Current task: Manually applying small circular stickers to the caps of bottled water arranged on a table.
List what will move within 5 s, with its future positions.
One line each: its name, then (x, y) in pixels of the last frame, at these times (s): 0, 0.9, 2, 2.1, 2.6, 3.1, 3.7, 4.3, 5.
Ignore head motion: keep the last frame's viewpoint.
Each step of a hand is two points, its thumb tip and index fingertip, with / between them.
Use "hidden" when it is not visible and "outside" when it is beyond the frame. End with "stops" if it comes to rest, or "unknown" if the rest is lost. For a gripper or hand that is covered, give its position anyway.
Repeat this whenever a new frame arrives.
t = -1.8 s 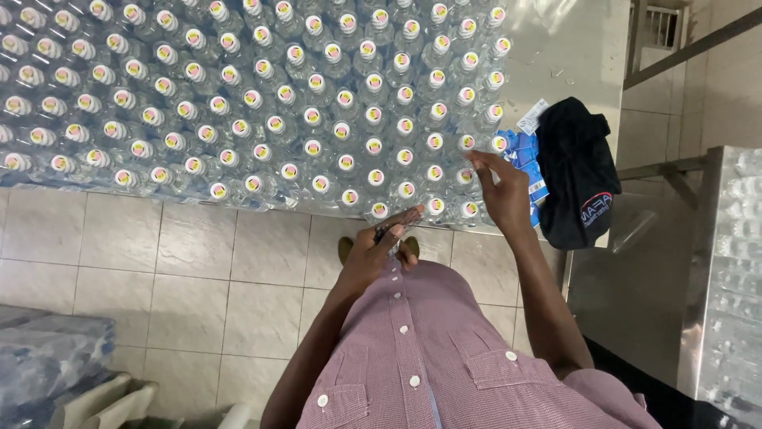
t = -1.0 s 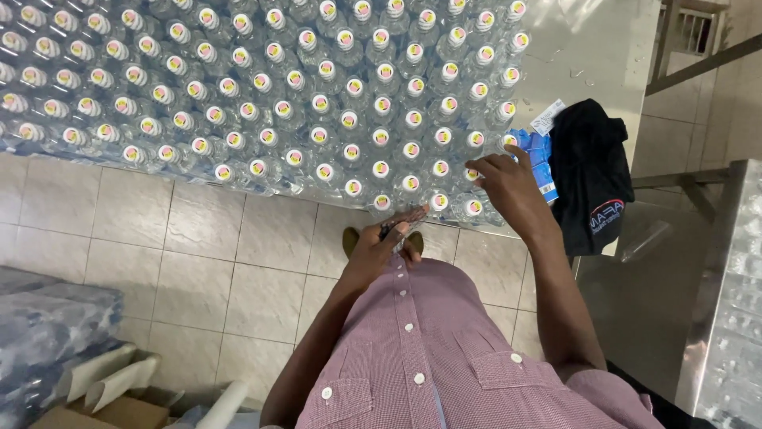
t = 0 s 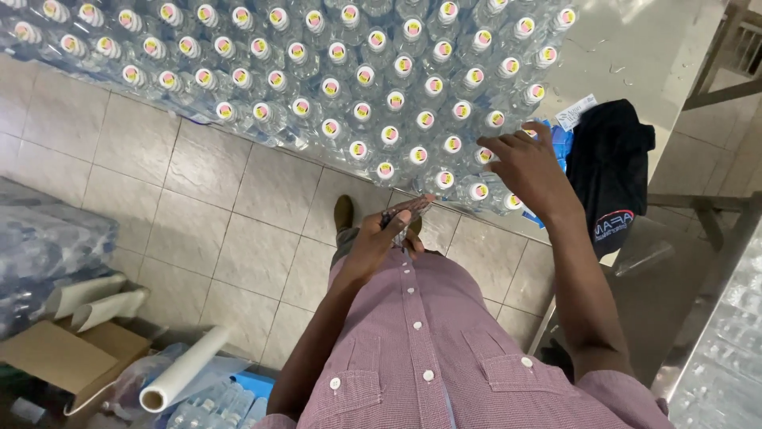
bundle of clear plastic cap seals: (396, 219) (288, 188) (280, 163) (280, 163) (283, 163) (300, 172) (331, 194) (327, 174) (282, 194)
clear plastic cap seal: hidden (327, 170) (372, 118) (372, 124) (378, 129) hidden hidden hidden hidden
left hand: (409, 214)/(421, 200) (299, 183)/(323, 187) (286, 158)/(313, 154) (289, 156)/(315, 154) (296, 155)/(323, 155) (314, 158)/(332, 166) (336, 186)/(344, 177) (332, 160)/(358, 165) (284, 191)/(306, 191)
right hand: (492, 168)/(480, 146) (334, 191)/(343, 172) (376, 126)/(369, 109) (374, 131)/(372, 115) (375, 139)/(376, 113) (494, 118)/(494, 109) (568, 51)/(596, 30) (486, 174)/(497, 161) (306, 186)/(314, 166)

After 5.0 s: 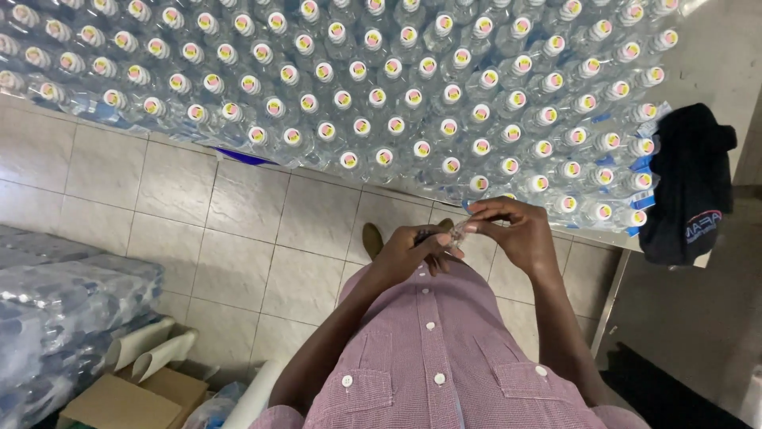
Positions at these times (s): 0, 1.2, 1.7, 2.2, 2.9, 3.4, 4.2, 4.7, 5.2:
bundle of clear plastic cap seals: (438, 238) (427, 205) (403, 207) (393, 207) (425, 226) (453, 222) (436, 226) (439, 225) (452, 230)
clear plastic cap seal: (461, 228) (456, 198) (454, 163) (451, 167) hidden hidden hidden hidden hidden
clear plastic cap seal: hidden hidden hidden hidden hidden (470, 211) (485, 182) (483, 184) hidden
left hand: (447, 236)/(457, 233) (445, 200)/(452, 191) (418, 197)/(420, 177) (405, 198)/(410, 180) (425, 192)/(448, 192) (459, 216)/(471, 198) (448, 220)/(456, 205) (453, 220)/(463, 205) (458, 227)/(472, 208)
right hand: (464, 229)/(471, 208) (458, 197)/(461, 182) (456, 164)/(454, 150) (453, 176)/(453, 167) (434, 222)/(438, 193) (463, 224)/(474, 203) (492, 184)/(487, 176) (477, 191)/(486, 165) (489, 218)/(496, 204)

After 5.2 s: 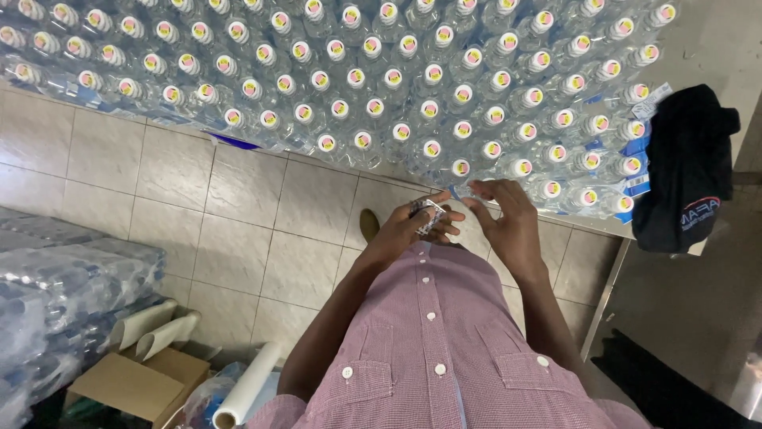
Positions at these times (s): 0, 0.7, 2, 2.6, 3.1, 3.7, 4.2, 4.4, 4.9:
bundle of clear plastic cap seals: (427, 214) (445, 209) (443, 198) (440, 198) (440, 194) (436, 198) (423, 208) (446, 224) (462, 225)
clear plastic cap seal: (460, 192) (472, 199) (492, 185) hidden hidden hidden hidden hidden hidden
left hand: (432, 211)/(448, 193) (448, 206)/(459, 188) (446, 187)/(451, 159) (441, 186)/(446, 162) (442, 184)/(449, 161) (437, 188)/(442, 160) (427, 200)/(434, 190) (451, 216)/(457, 217) (466, 219)/(474, 224)
right hand: (464, 202)/(470, 188) (483, 206)/(490, 188) (486, 198)/(501, 172) (469, 208)/(464, 189) (461, 207)/(474, 172) (471, 224)/(464, 208) (490, 202)/(513, 174) (465, 230)/(485, 198) (491, 222)/(495, 199)

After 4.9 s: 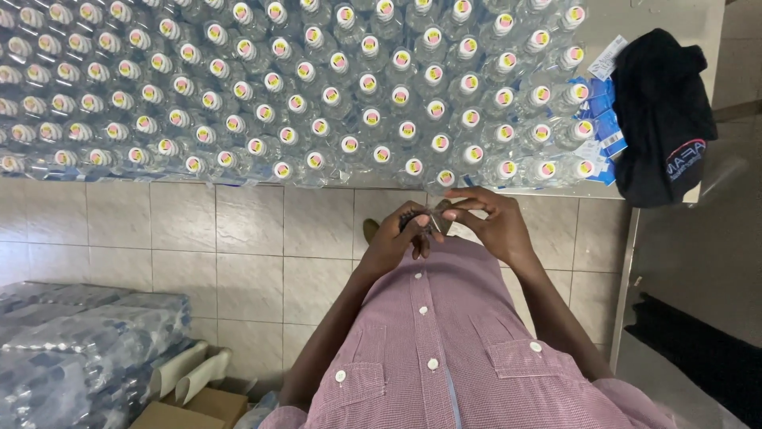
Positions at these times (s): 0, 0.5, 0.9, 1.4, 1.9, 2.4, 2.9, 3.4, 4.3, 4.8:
bundle of clear plastic cap seals: (421, 223) (398, 219) (394, 218) (394, 218) (452, 186) (463, 179) (427, 187) (428, 209) (452, 221) (477, 215)
clear plastic cap seal: (442, 211) (474, 146) (473, 154) (473, 154) (475, 154) (480, 152) (473, 154) hidden hidden hidden
clear plastic cap seal: hidden hidden hidden hidden hidden hidden hidden (463, 187) (514, 159) (515, 164)
left hand: (423, 216)/(434, 219) (399, 209)/(411, 212) (398, 208)/(409, 211) (400, 208)/(410, 213) (462, 181)/(468, 147) (467, 180)/(470, 154) (445, 179)/(451, 154) (438, 202)/(446, 195) (470, 219)/(474, 217) (495, 210)/(497, 209)
right hand: (445, 214)/(445, 191) (476, 147)/(470, 135) (473, 160)/(475, 153) (473, 162)/(475, 151) (479, 162)/(480, 151) (481, 170)/(476, 146) (475, 169)/(463, 145) (460, 196)/(463, 171) (515, 161)/(512, 149) (511, 176)/(521, 160)

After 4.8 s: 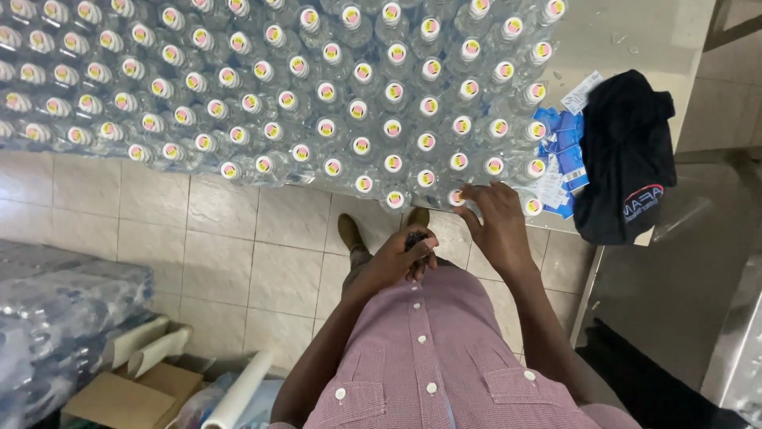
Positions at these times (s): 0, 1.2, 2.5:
bundle of clear plastic cap seals: (416, 243) (421, 323) (482, 227)
left hand: (432, 240)/(437, 239) (422, 329)/(437, 304) (475, 226)/(473, 195)
right hand: (453, 208)/(463, 194) (426, 336)/(427, 320) (494, 219)/(488, 207)

